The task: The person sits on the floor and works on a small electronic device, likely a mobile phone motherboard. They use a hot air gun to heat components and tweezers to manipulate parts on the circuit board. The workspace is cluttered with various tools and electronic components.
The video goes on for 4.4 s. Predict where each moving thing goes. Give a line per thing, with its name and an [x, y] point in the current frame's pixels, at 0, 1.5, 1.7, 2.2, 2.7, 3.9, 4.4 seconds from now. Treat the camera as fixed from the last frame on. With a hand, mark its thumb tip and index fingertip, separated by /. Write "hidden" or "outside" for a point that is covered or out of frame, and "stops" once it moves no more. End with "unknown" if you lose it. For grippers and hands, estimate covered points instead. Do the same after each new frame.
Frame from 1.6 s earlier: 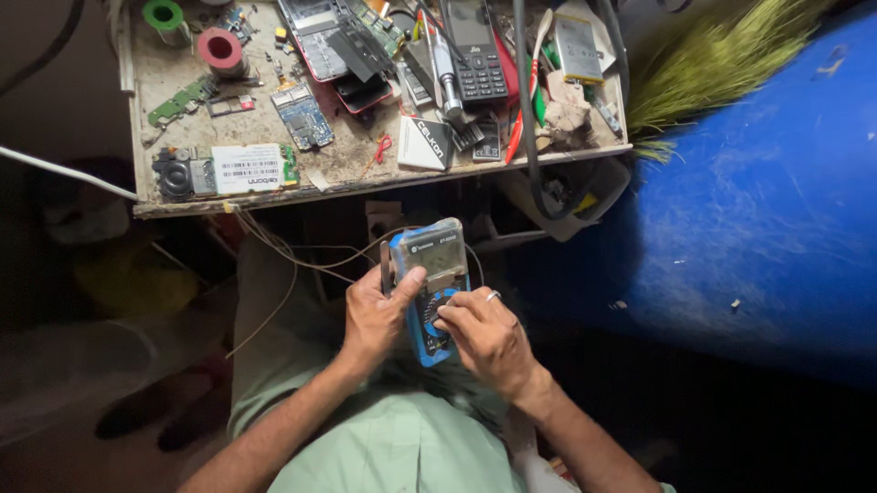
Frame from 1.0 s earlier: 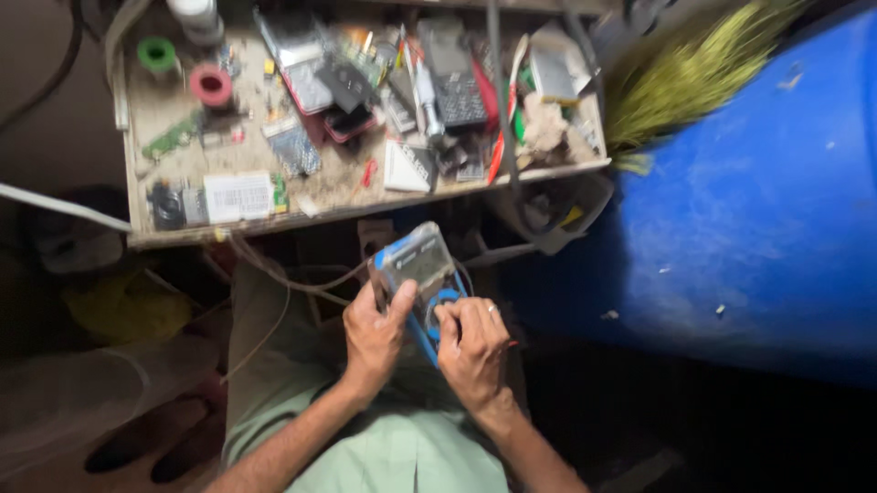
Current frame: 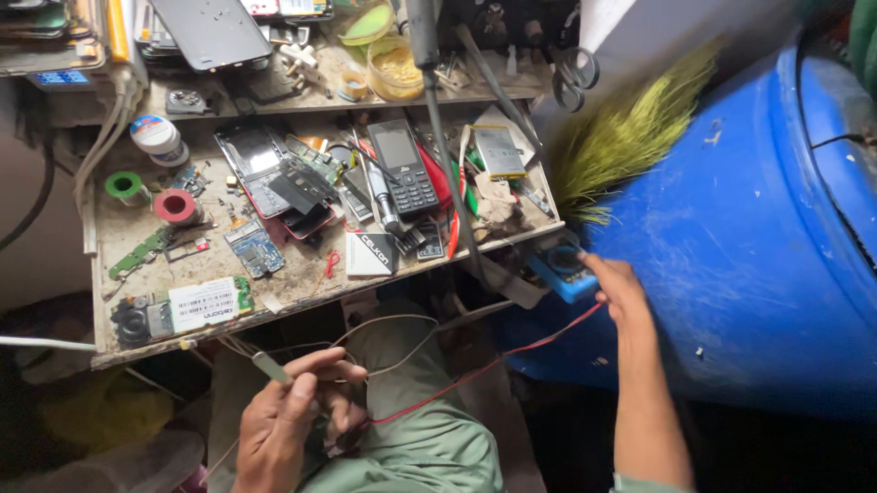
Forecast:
blue digital multimeter: [562, 266] hidden hidden hidden hidden hidden [477, 298]
metal tweezers: [288, 381] [176, 426] [176, 431] [176, 427] [174, 427] [340, 334] hidden
gray hot air gun: [422, 22] [422, 22] [422, 22] [422, 22] [422, 22] [388, 231] [425, 285]
left hand: [302, 385]/[331, 354] [186, 405]/[219, 378] [186, 411]/[220, 382] [189, 402]/[221, 380] [188, 414]/[219, 382] [372, 339]/[361, 297] [383, 352]/[413, 335]
right hand: [583, 257]/[582, 272] [480, 38]/[497, 32] [487, 47]/[499, 29] [486, 51]/[498, 27] [432, 19]/[464, 14] [360, 327]/[390, 279] [419, 376]/[436, 335]

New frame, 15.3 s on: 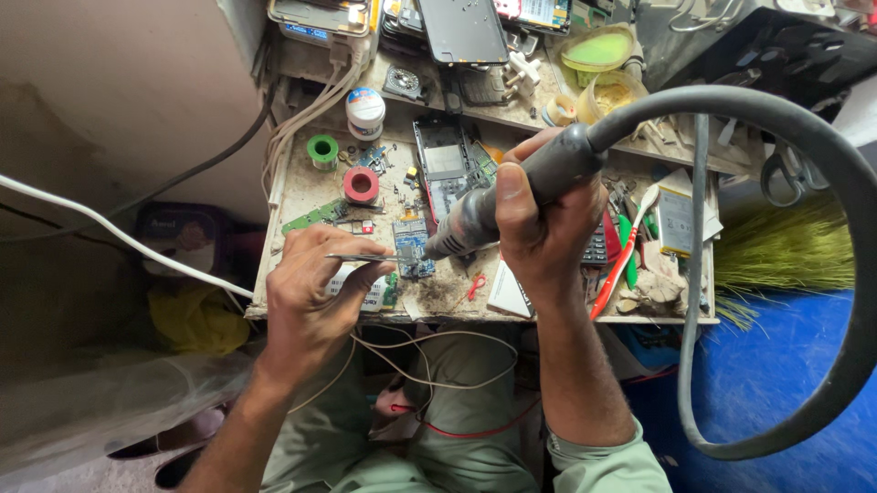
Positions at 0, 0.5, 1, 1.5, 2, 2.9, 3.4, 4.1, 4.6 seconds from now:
metal tweezers: [366, 256] [333, 269] [338, 268] [341, 272] [319, 259] [321, 265] [322, 258] [320, 263] [442, 344]
gray hot air gun: [511, 196] [588, 195] [617, 191] [693, 152] [754, 12] [698, 19] stops
left hand: [390, 267]/[381, 252] [360, 279]/[353, 263] [360, 280]/[356, 262] [367, 282]/[355, 263] [350, 268]/[334, 251] [353, 274]/[340, 255] [349, 269]/[338, 250] [351, 269]/[337, 249] [404, 353]/[415, 319]
right hand: [505, 168]/[518, 169] [659, 159]/[644, 148] [716, 178]/[688, 158] [785, 204]/[766, 162] [770, 65]/[745, 42] [756, 83]/[742, 65] [769, 101]/[827, 71] [650, 196]/[643, 198] [408, 331]/[433, 316]

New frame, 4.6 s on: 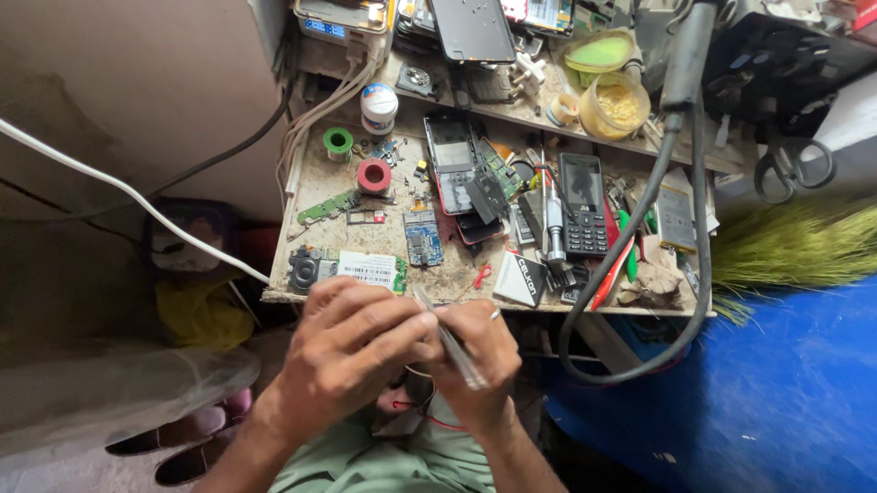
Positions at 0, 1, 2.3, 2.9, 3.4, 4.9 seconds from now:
metal tweezers: [449, 340] [465, 304] [431, 343] [434, 348] [468, 314] [470, 303]
left hand: [413, 349]/[425, 314] [361, 254]/[350, 226] [363, 260]/[349, 234] stops
right hand: [416, 328]/[441, 313] [445, 295]/[456, 287] [426, 340]/[420, 323] [443, 362]/[420, 327] [446, 312]/[449, 296] [446, 307]/[445, 291]

